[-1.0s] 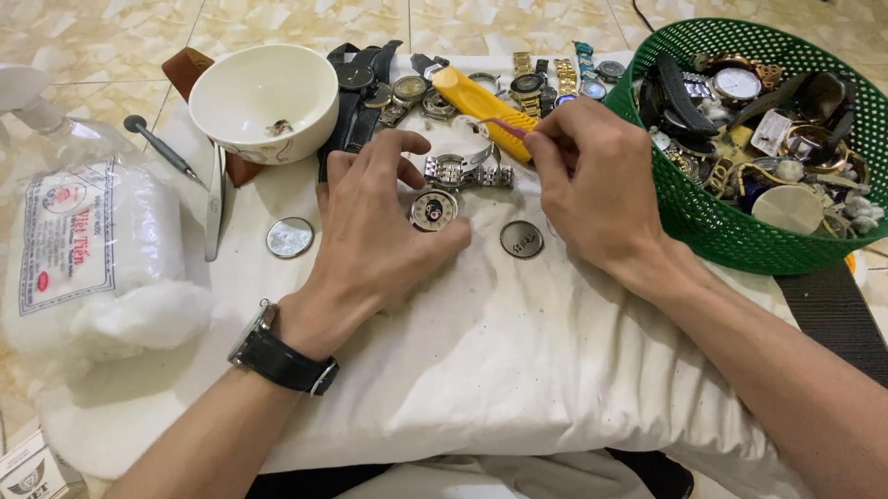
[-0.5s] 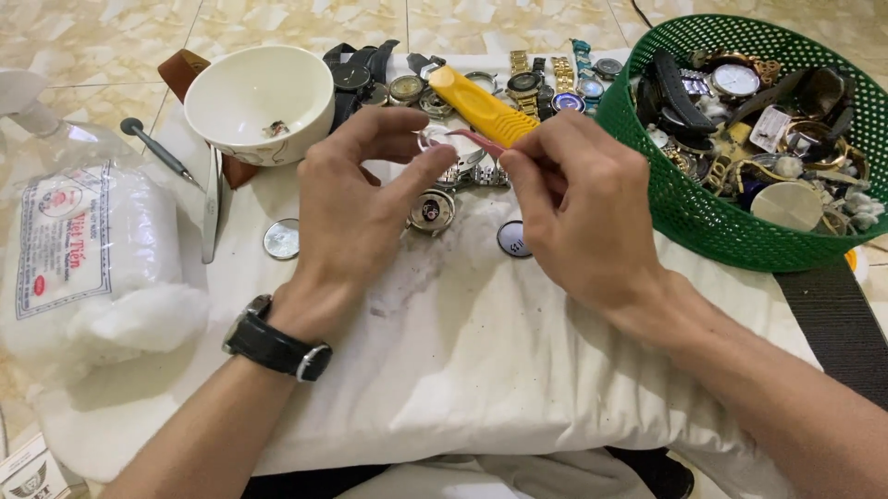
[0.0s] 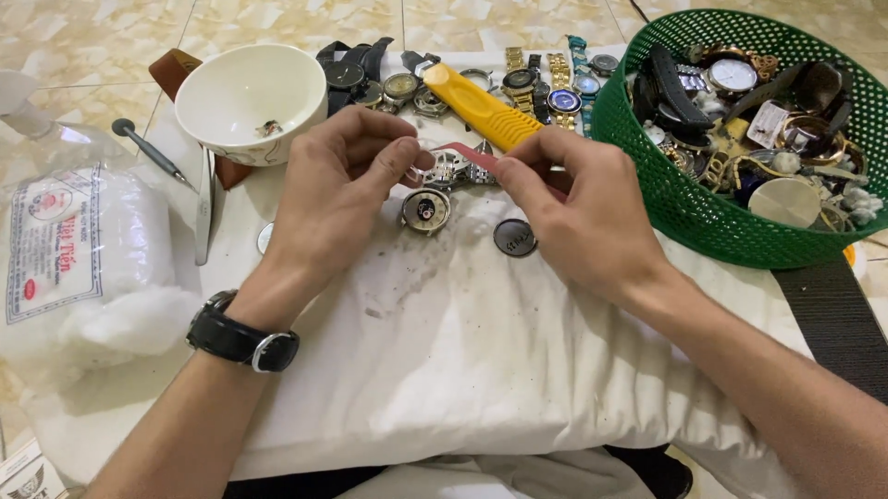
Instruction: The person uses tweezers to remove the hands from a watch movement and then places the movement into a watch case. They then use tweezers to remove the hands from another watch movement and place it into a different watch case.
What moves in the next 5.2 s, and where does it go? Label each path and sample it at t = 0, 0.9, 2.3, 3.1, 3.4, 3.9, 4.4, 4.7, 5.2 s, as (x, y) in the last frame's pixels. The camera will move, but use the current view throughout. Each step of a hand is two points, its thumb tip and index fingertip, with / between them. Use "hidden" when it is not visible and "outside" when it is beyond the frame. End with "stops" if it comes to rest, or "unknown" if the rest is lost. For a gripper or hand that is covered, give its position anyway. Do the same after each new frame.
pink curved tweezers: (480, 158) (499, 164) (502, 178) (511, 182) (506, 167) (518, 166) (501, 185) (515, 161) (551, 123)
white plastic movement spacer ring: (420, 161) (443, 167) (458, 181) (471, 194) (468, 177) (471, 187) stops
left hand: (415, 152)/(416, 137) (422, 217)/(420, 205) (433, 218)/(419, 211) (440, 242)/(418, 190) (457, 235)/(418, 187) (453, 245)/(423, 192) (381, 126)/(408, 107) (393, 148)/(410, 145) (394, 146)/(393, 157)
right hand: (497, 173)/(495, 178) (519, 172)/(515, 187) (523, 184)/(516, 198) (539, 185)/(536, 199) (529, 171)/(527, 178) (541, 168)/(541, 181) (522, 189)/(524, 195) (529, 167)/(533, 187) (573, 138)/(556, 145)

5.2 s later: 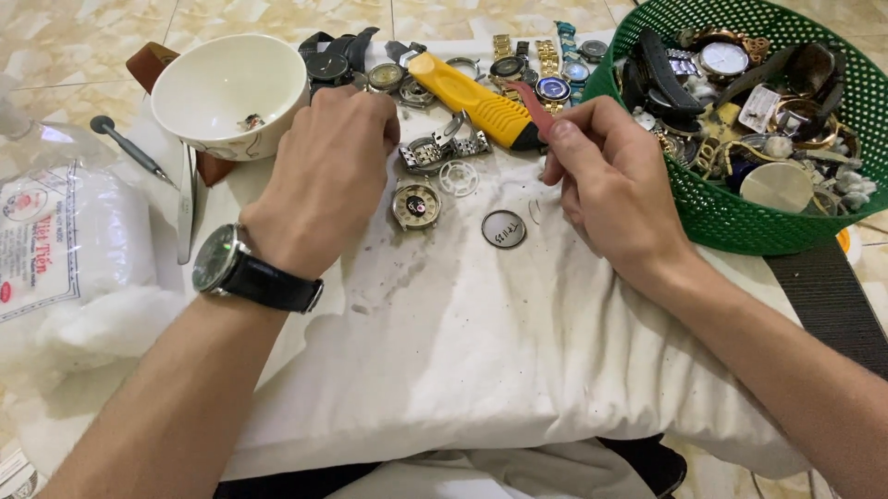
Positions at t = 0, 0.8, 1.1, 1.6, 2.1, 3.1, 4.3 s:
pink curved tweezers: (538, 114) (488, 192) (488, 193) (491, 171) (487, 101) (489, 152) (491, 146)
open round watch case with movement: (415, 205) (415, 205) (415, 205) (415, 205) (415, 205) (410, 173) (418, 179)
tiny winding stem with crown: hidden (380, 214) (383, 211) (391, 191) (431, 148) hidden hidden
left hand: (381, 140)/(381, 151) (363, 221)/(363, 190) (366, 221)/(363, 183) (376, 204)/(379, 172) (433, 163)/(414, 131) (410, 206)/(421, 149) (422, 220)/(423, 150)
right hand: (561, 128)/(544, 137) (497, 196)/(499, 200) (495, 197)/(500, 202) (502, 181)/(504, 184) (454, 144)/(446, 148) (467, 188)/(457, 177) (460, 186)/(465, 178)

